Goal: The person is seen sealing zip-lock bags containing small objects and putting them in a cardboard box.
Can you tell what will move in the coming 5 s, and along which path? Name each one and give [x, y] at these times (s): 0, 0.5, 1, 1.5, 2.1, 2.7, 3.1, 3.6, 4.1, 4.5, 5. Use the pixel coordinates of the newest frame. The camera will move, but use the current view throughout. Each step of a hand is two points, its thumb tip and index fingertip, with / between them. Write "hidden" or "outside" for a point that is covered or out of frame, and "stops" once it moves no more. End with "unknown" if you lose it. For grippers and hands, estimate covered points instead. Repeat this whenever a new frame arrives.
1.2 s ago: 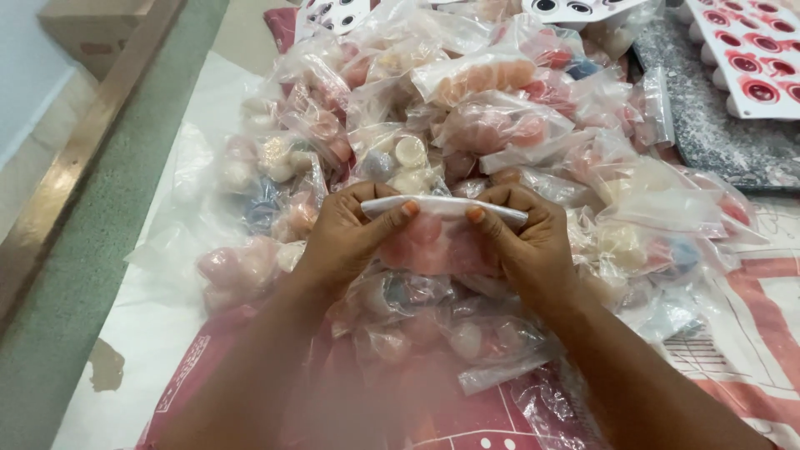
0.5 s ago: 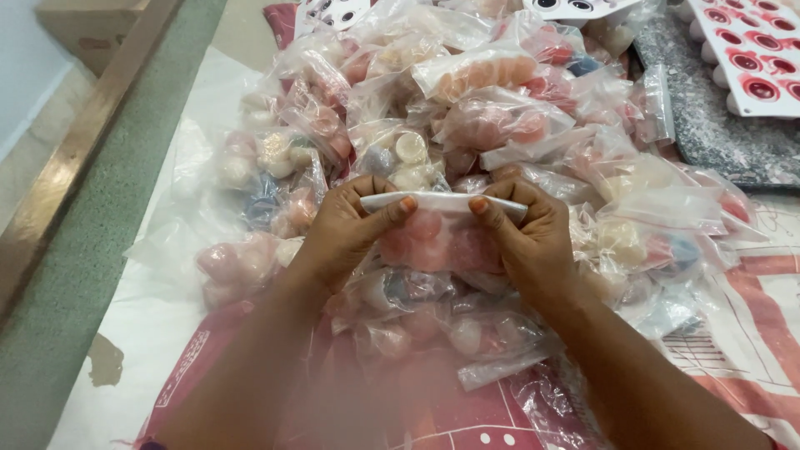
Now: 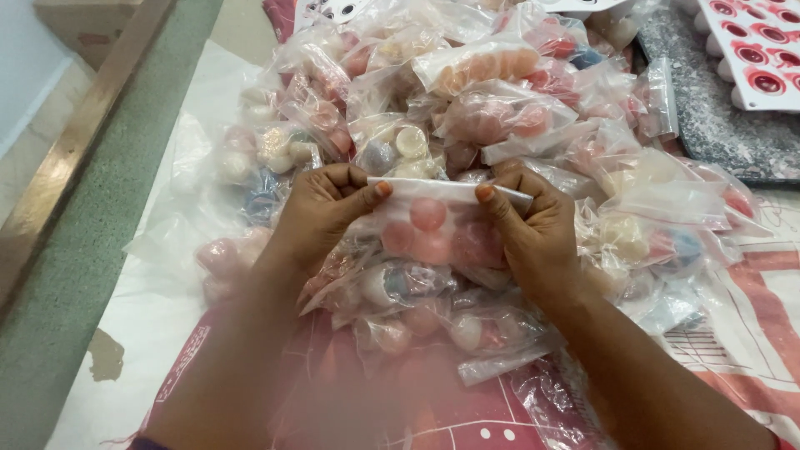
left hand: [383, 190]/[382, 192] [390, 194]/[390, 167] [396, 198]/[400, 178] [397, 195]/[401, 194] [404, 199]/[403, 208] [404, 197]/[393, 209] [402, 196]/[396, 209] [397, 196]/[400, 194] [399, 204]/[401, 189] [392, 191]/[395, 193] [391, 189]/[395, 196]
right hand: [487, 190]/[483, 206] [475, 198]/[479, 207] [466, 204]/[469, 200] [467, 204]/[471, 211] [466, 204]/[471, 212] [472, 198]/[482, 212] [475, 196]/[483, 212] [478, 190]/[485, 206] [484, 183]/[488, 203] [479, 187]/[483, 203] [472, 196]/[481, 199]

